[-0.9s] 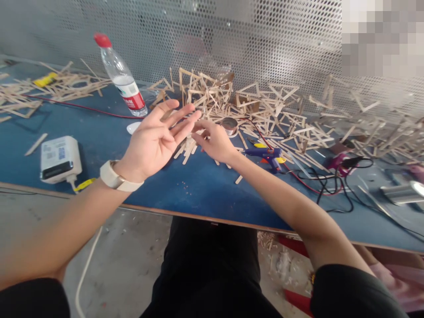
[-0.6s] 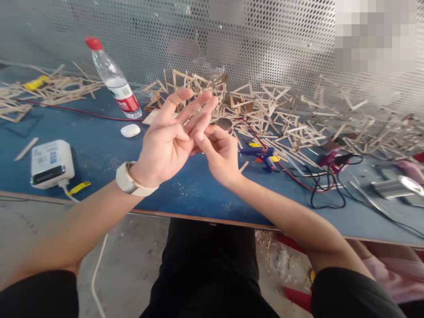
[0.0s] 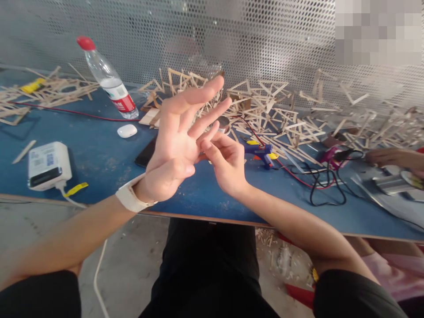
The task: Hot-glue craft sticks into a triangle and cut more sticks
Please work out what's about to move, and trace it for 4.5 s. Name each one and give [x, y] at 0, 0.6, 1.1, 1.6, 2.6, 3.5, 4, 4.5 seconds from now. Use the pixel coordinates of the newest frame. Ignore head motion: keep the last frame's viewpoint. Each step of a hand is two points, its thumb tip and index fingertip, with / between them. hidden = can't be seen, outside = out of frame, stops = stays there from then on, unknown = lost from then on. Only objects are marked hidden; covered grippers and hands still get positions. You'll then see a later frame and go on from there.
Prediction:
wooden craft stick: hidden hidden hidden hidden hidden [187, 125] [180, 100] [176, 102]
left hand: [208, 164]/[225, 111] [222, 129]/[222, 57] [221, 126]/[238, 106] [203, 147]/[206, 149] [196, 145]/[196, 153] [199, 125]/[198, 125] [190, 105]/[187, 104] [185, 102]/[181, 98]
right hand: [201, 140]/[197, 145] [200, 105]/[168, 66] [233, 121]/[220, 112] [237, 170]/[230, 174] [209, 249]/[192, 262] unknown

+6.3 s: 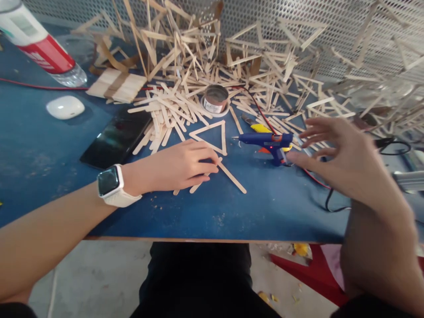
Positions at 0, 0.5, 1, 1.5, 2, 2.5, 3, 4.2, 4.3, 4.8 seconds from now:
blue hot glue gun: [268, 142] [276, 142] [345, 120] [300, 148] [265, 144] [260, 161] [254, 166] [264, 163] [265, 164] [257, 165]
wooden craft stick: [203, 179] [207, 182] [206, 184] [210, 188] [210, 186] [210, 186] [210, 187] stops
left hand: [209, 175]/[218, 176] [211, 185]/[219, 175] [212, 186]/[222, 173] [213, 194]/[219, 169] [212, 190]/[216, 181] [215, 194]/[215, 181] [211, 182]/[220, 180] [211, 194]/[216, 186] [212, 196]/[214, 187] [211, 199]/[217, 189]
right hand: [278, 154]/[297, 126] [268, 148]/[273, 149] [359, 140]/[342, 128] [279, 155]/[275, 159] [235, 159]/[248, 159] [235, 181]/[248, 167] [228, 186]/[242, 176] [254, 175]/[259, 176] [253, 177]/[261, 179] [243, 177]/[265, 178]

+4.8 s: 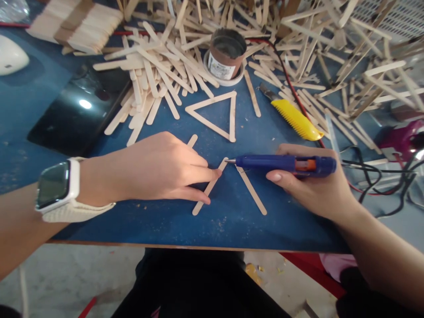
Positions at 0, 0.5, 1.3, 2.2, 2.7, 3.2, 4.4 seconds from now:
right hand: [259, 180]/[284, 178] [250, 174]/[284, 180] stops

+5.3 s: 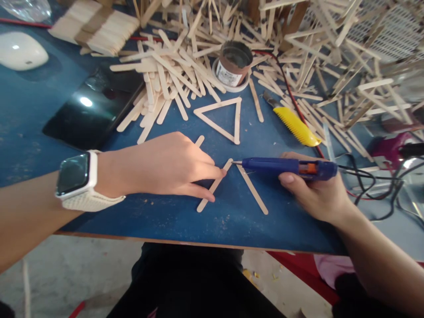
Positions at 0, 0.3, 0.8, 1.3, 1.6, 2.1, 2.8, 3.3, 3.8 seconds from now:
blue hot glue gun: [287, 167] [287, 168] [288, 168] [289, 170] [288, 173] [286, 176] [281, 171] [325, 155] [305, 145]
right hand: [274, 177]/[287, 184] [269, 178]/[288, 185] [266, 182]/[292, 186] [267, 190]/[293, 188] [265, 189]/[290, 189] [263, 195]/[290, 192] [260, 187]/[289, 187] [299, 164]/[290, 167] [299, 149]/[314, 127]

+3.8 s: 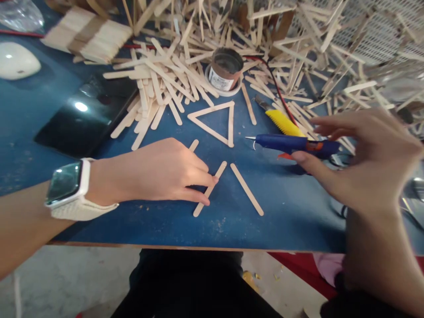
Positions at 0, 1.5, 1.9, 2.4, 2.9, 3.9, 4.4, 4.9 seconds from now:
wooden craft stick: [210, 189] [211, 189] [211, 188] [211, 188] [211, 188] [210, 188] [213, 191] [221, 199]
wooden craft stick: [247, 189] [249, 174] [242, 178] [241, 180] [241, 180] [243, 187] [242, 191] [242, 181]
left hand: [209, 193]/[208, 192] [216, 192]/[214, 191] [213, 191]/[208, 192] [213, 191]/[207, 193] [213, 192]/[207, 196] [215, 168]/[202, 176] [215, 171]/[203, 179] [222, 173]/[209, 178]
right hand: [291, 151]/[304, 129] [249, 171]/[246, 182] [244, 173]/[237, 184] [241, 174]/[231, 181] [238, 174]/[225, 174] [237, 173]/[237, 173] [230, 178]/[234, 177] [230, 179]/[240, 180]

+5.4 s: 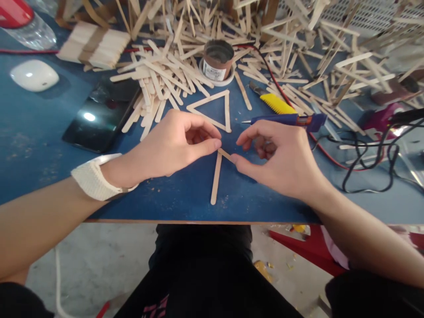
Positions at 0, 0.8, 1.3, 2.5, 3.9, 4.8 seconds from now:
wooden craft stick: [217, 176] [220, 169] [214, 163] [226, 151] [217, 162] [216, 164]
wooden craft stick: [233, 160] [245, 157] [241, 161] [238, 164] [246, 160] [246, 162]
left hand: [221, 144]/[220, 143] [231, 147]/[227, 149] [231, 146]/[225, 150] [252, 158]/[230, 156] [250, 155]/[241, 149] [251, 162]/[242, 150]
right hand: [232, 158]/[238, 152] [238, 156]/[243, 157] [228, 154]/[236, 155] [226, 163]/[232, 163] [226, 167]/[243, 157] [228, 164]/[240, 157]

